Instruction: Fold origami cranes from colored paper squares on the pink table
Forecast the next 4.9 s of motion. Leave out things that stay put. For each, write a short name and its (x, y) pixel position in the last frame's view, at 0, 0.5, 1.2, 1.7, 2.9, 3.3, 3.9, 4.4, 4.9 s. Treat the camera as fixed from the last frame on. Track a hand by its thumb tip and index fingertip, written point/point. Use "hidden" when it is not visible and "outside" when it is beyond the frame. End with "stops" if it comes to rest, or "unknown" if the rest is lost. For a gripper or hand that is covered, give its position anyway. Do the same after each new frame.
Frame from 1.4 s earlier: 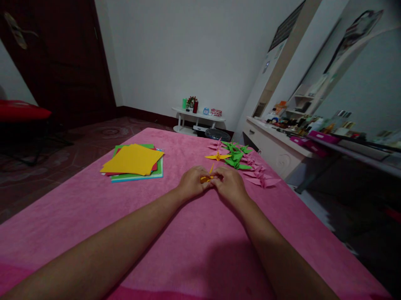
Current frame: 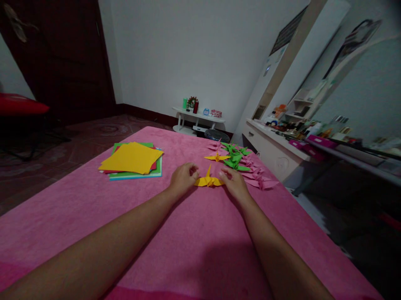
yellow paper crane: (209, 181) (211, 180) (217, 178) (212, 175) (243, 170) (246, 171) (239, 172) stops
yellow paper crane: (217, 157) (217, 157) (217, 157) (217, 157) (217, 157) (217, 157) (217, 157) (217, 157) (207, 160)
left hand: (198, 173)/(199, 170) (206, 182)/(202, 182) (210, 181)/(217, 181) (203, 175)/(205, 178) (224, 169)/(221, 174) (226, 169)/(225, 165) (220, 178)/(223, 175) (200, 180)/(204, 180) (196, 161)/(191, 157)
right hand: (221, 173)/(220, 169) (214, 181)/(216, 180) (218, 181)/(213, 177) (218, 178)/(218, 177) (248, 169)/(250, 177) (248, 172)/(249, 175) (256, 185)/(254, 176) (218, 156)/(222, 153) (212, 160)/(211, 161)

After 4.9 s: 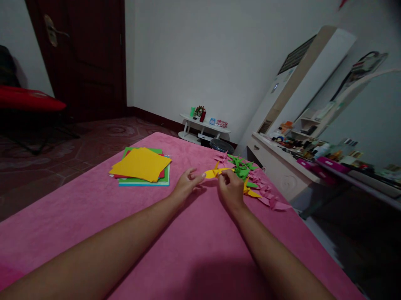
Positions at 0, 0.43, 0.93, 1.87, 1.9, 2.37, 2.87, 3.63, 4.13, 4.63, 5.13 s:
yellow paper crane: (215, 172) (216, 189) (219, 196) (215, 191) (215, 192) (211, 199) (211, 201) (213, 202) (211, 205) (213, 205) (224, 171)
left hand: (205, 174)/(199, 168) (215, 189)/(212, 192) (217, 195)/(212, 203) (209, 187)/(204, 195) (208, 187)/(201, 196) (202, 196)/(197, 197) (201, 197)/(196, 196) (205, 191)/(200, 194) (203, 199)/(204, 199) (203, 202)/(199, 203) (216, 174)/(214, 179)
right hand: (221, 175)/(219, 175) (230, 191)/(232, 184) (225, 193)/(224, 194) (224, 194)/(224, 191) (224, 195)/(223, 192) (222, 198)/(225, 200) (222, 202)/(226, 207) unknown

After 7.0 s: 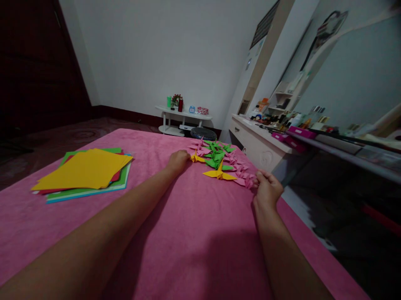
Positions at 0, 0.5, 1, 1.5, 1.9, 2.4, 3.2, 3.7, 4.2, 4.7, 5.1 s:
pink paper crane: (249, 181) (250, 182) (249, 181) (212, 173) (182, 196) (182, 189) (185, 191) (182, 190) (180, 194) (181, 200) (180, 194)
left hand: (191, 161)/(191, 161) (171, 164)/(177, 160) (172, 200)/(181, 200) (182, 187)/(180, 170) (178, 193)/(177, 201) (172, 191)/(172, 196) (173, 195)/(171, 197) (170, 189)/(173, 196) (171, 193)/(169, 204) (165, 202)/(172, 208) (167, 195)/(173, 202)
right hand: (258, 172)/(259, 171) (275, 179)/(276, 176) (257, 182)/(259, 186) (222, 169)/(224, 177) (185, 193)/(182, 194) (185, 188)/(187, 191) (189, 191)/(190, 194) (187, 187)/(189, 192) (182, 195)/(185, 200) (179, 202)/(182, 200) (181, 196)/(183, 197)

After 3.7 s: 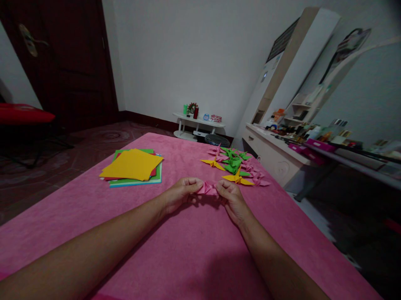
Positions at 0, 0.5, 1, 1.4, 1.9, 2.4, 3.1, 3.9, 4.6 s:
left hand: (205, 185)/(204, 191) (205, 188)/(200, 197) (203, 194)/(205, 200) (203, 188)/(206, 196) (204, 188)/(203, 196) (203, 187)/(202, 194) (204, 189)/(201, 197) (202, 189)/(198, 195) (199, 184)/(196, 192)
right hand: (216, 185)/(217, 190) (212, 191)/(213, 196) (210, 196)/(211, 195) (212, 191)/(212, 193) (213, 190)/(213, 193) (214, 189)/(214, 191) (212, 190)/(215, 193) (212, 189)/(214, 192) (217, 185)/(217, 185)

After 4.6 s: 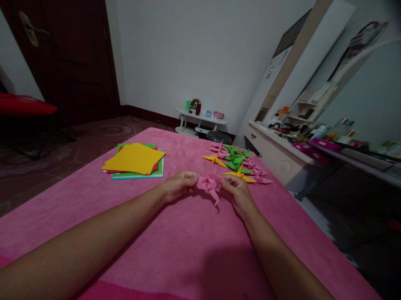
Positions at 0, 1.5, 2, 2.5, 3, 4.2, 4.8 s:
pink paper crane: (209, 184) (208, 187) (208, 180) (209, 180) (207, 176) (210, 180) (210, 180)
left hand: (202, 180)/(198, 187) (201, 181)/(196, 187) (200, 179)/(198, 184) (197, 176)/(197, 174) (194, 176)/(193, 173) (200, 177)/(198, 171) (203, 176)/(201, 178)

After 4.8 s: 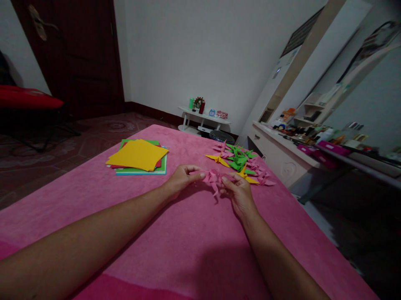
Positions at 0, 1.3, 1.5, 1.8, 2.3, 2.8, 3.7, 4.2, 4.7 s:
pink paper crane: (213, 179) (211, 179) (208, 182) (206, 184) (204, 187) (209, 187) (266, 189) stops
left hand: (207, 175)/(205, 177) (207, 176)/(206, 181) (200, 175)/(199, 170) (194, 177)/(196, 174) (195, 188)/(194, 180) (202, 182)/(202, 179) (203, 184)/(202, 184) stops
right hand: (222, 178)/(224, 175) (221, 177)/(222, 182) (221, 184)/(222, 181) (223, 184)/(224, 181) (215, 192)/(215, 181) (221, 187)/(222, 191) (277, 192)/(281, 196) (277, 193)/(282, 196) (285, 177)/(282, 178)

